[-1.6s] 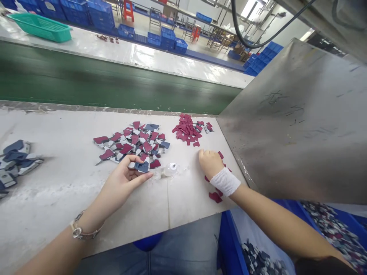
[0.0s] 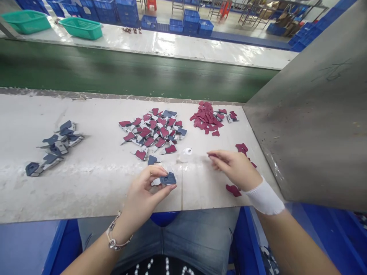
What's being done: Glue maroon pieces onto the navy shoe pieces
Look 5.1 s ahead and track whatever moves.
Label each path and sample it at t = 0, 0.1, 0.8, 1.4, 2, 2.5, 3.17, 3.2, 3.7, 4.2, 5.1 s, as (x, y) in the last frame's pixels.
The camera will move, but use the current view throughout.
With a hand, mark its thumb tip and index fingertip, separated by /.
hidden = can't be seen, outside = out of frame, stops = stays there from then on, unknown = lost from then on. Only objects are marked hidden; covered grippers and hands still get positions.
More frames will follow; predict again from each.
navy and grey shoe piece: (166, 180) (167, 180) (170, 179) (170, 180) (170, 179) (172, 179) (174, 179) (174, 179) (176, 182) (173, 184) (172, 193)
maroon cover piece: (210, 157) (207, 166) (196, 185) (174, 182) (171, 183) (172, 185) (174, 186) (174, 186) (175, 189) (173, 192) (176, 198)
left hand: (172, 184)/(165, 178) (173, 185)/(166, 178) (175, 184)/(169, 176) (173, 187)/(170, 179) (172, 189)/(169, 178) (172, 192)/(170, 181) (173, 192)/(172, 184) (173, 193)/(172, 184) (174, 196)/(173, 188) (174, 197)/(170, 190) (182, 204)/(178, 196)
right hand: (213, 157)/(206, 156) (210, 166)/(203, 162) (195, 185)/(194, 182) (178, 182)/(181, 184) (175, 180)/(183, 182) (178, 183)/(180, 176) (181, 187)/(179, 181) (181, 187)/(179, 181) (184, 185)/(183, 187) (180, 184)/(174, 178) (185, 195)/(168, 184)

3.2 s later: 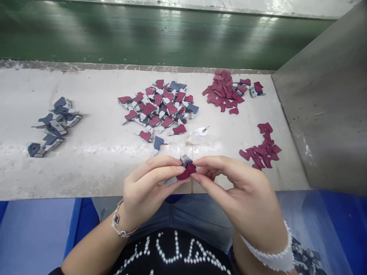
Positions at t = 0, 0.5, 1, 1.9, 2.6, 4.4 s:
navy and grey shoe piece: (185, 164) (188, 168) (185, 170) (185, 181) (185, 178) hidden
maroon cover piece: (186, 172) (188, 176) (186, 180) (190, 188) (184, 182) hidden
left hand: (185, 179)/(184, 171) (185, 182)/(186, 175) (186, 184)/(181, 178) (196, 193)/(192, 184) (194, 194)/(194, 199) unknown
right hand: (195, 173)/(193, 166) (198, 171)/(199, 174) (194, 171)/(186, 164) (202, 185)/(179, 172) (192, 180)/(178, 172) unknown

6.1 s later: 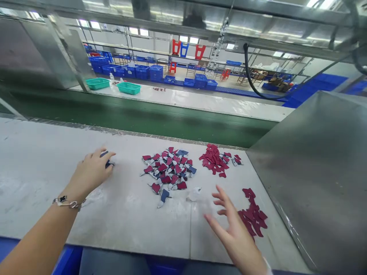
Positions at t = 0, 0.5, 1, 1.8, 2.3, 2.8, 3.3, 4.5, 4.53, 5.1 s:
clear plastic glue bottle: (194, 195) (199, 182) (201, 183) (203, 187) (201, 188) (201, 189) (200, 192) (206, 192) (207, 192) (221, 186)
navy and grey shoe piece: (106, 158) (153, 163) (175, 178) (180, 181) (180, 182) (179, 183) (179, 182) stops
left hand: (116, 158)/(118, 154) (155, 165)/(154, 166) (184, 183)/(180, 176) (184, 188)/(184, 174) (183, 191)/(185, 175) (185, 192)/(184, 175) (183, 191)/(183, 174) (181, 185)/(180, 173) stops
right hand: (211, 213)/(217, 190) (202, 185)/(202, 174) unknown

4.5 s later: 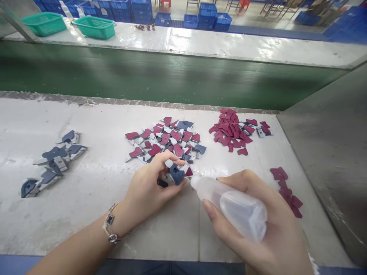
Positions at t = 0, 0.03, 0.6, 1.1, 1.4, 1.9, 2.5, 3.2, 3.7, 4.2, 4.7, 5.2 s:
clear plastic glue bottle: (232, 206) (232, 206) (266, 194) (223, 178) stops
navy and grey shoe piece: (175, 173) (176, 173) (173, 174) (179, 175) (182, 182) (184, 186) (187, 188) (192, 188) (195, 192) (193, 192) (192, 196) (190, 198)
maroon cover piece: hidden hidden hidden hidden (265, 209) (207, 208) (192, 192) (191, 201) (194, 204) (190, 201) (193, 205) (193, 208)
left hand: (182, 179)/(178, 162) (182, 179)/(179, 163) (185, 181)/(176, 166) (191, 188)/(181, 171) (194, 195)/(184, 176) (189, 191)/(185, 182) (193, 196)/(193, 190) (192, 200)/(189, 200) (191, 206)/(189, 205) (188, 203)/(186, 185) (198, 214)/(195, 187) (189, 203)/(195, 197)
right hand: (210, 199)/(218, 201) (210, 199)/(219, 200) (239, 192)/(252, 181) (235, 193)/(236, 175) (265, 208)/(263, 210) (216, 210)/(206, 202) (199, 191)/(206, 195) (197, 189)/(189, 191) (205, 200)/(193, 188) (202, 206)/(190, 181) (209, 209)/(186, 187) (195, 204)/(187, 211)

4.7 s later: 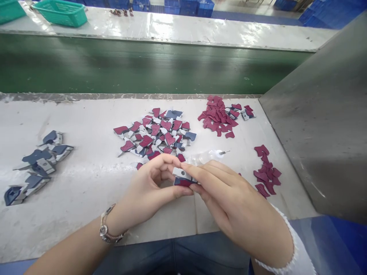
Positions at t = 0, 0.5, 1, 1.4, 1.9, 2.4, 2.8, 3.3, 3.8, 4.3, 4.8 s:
clear plastic glue bottle: (211, 156) (211, 156) (211, 156) (211, 156) (211, 156) (211, 156) (213, 161) (219, 174) (222, 182) (241, 184) (239, 178)
maroon cover piece: (185, 183) (185, 186) (185, 188) (189, 176) hidden hidden hidden hidden hidden hidden hidden
navy and grey shoe piece: (14, 195) (14, 195) (14, 195) (14, 195) (14, 195) (14, 195) (38, 190) (98, 176) (107, 175) (109, 185) (117, 180)
navy and grey shoe piece: (35, 183) (35, 183) (35, 183) (35, 183) (35, 183) (35, 183) (45, 181) (110, 164) (119, 166) stops
left hand: (190, 191)/(186, 168) (183, 184)/(187, 178) (189, 191)/(189, 177) (190, 185)/(185, 180) (186, 187)/(183, 184) (92, 138)/(84, 138) (50, 185)/(36, 174) (107, 176)/(101, 162) (114, 177)/(105, 168) (110, 193)/(111, 173) (122, 190)/(116, 180)
right hand: (200, 185)/(177, 169) (188, 182)/(181, 190) (196, 182)/(187, 176) (197, 168)/(189, 161) (193, 179)/(185, 171) (226, 170)/(234, 160) (204, 163)/(205, 158) (214, 177)/(212, 163) (223, 187)/(218, 171) (238, 178)/(234, 174) (232, 185)/(217, 160)

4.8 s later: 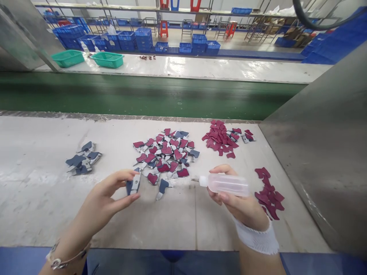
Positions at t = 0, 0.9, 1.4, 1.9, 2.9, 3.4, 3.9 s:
clear plastic glue bottle: (225, 185) (205, 183) (204, 186) (204, 190) (205, 191) (207, 186) (206, 184)
navy and grey shoe piece: (133, 184) (178, 188) (179, 188) (178, 187) (180, 186) (177, 182) (178, 183)
left hand: (138, 191)/(133, 183) (184, 197)/(178, 179) (183, 196)/(179, 179) (181, 194)/(179, 178) (178, 192)/(178, 179) (179, 185)/(175, 176) (179, 187)/(177, 176)
right hand: (221, 191)/(213, 173) (197, 192)/(204, 182) (194, 192)/(204, 193) (190, 196)/(204, 197) (191, 199)/(206, 197) (196, 193)/(208, 193) (196, 190)/(206, 188)

